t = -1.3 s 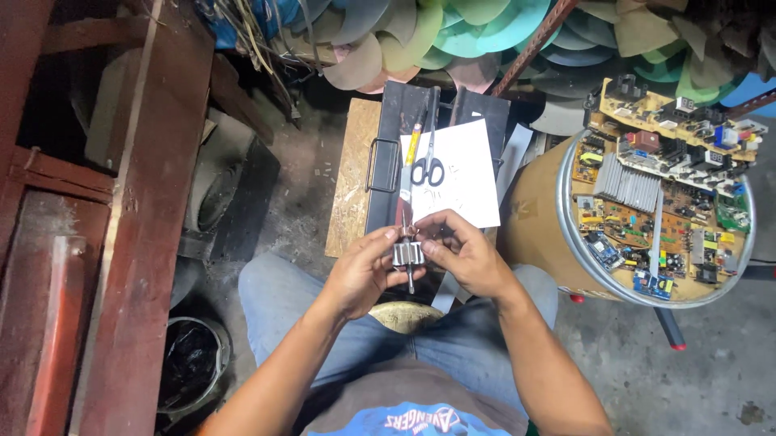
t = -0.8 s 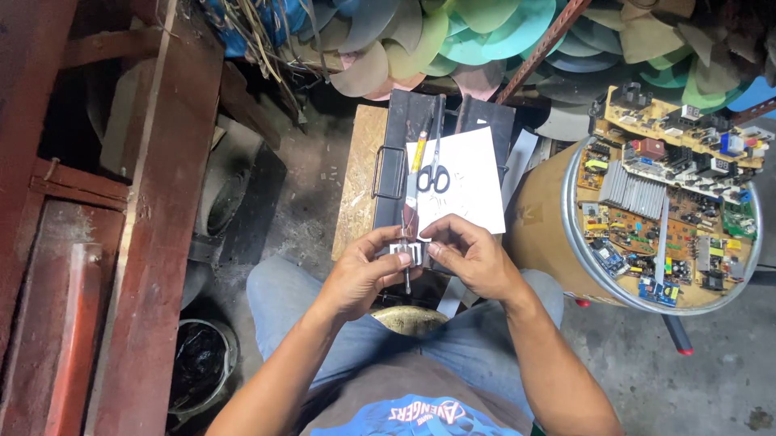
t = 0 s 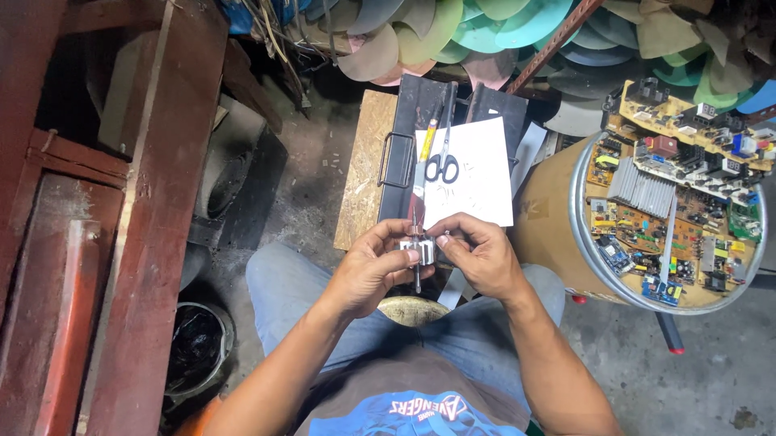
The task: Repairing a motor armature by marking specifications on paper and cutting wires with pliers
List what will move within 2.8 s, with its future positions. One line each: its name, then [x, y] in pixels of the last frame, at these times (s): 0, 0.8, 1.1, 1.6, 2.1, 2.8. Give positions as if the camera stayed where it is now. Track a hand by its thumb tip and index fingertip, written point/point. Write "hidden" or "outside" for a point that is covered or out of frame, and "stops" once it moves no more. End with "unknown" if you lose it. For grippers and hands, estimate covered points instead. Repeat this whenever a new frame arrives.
right hand: [442, 243]/[431, 237] [443, 241]/[435, 233] [445, 241]/[440, 234] [453, 241]/[448, 234] [449, 243]/[443, 237] [430, 244]/[429, 228]

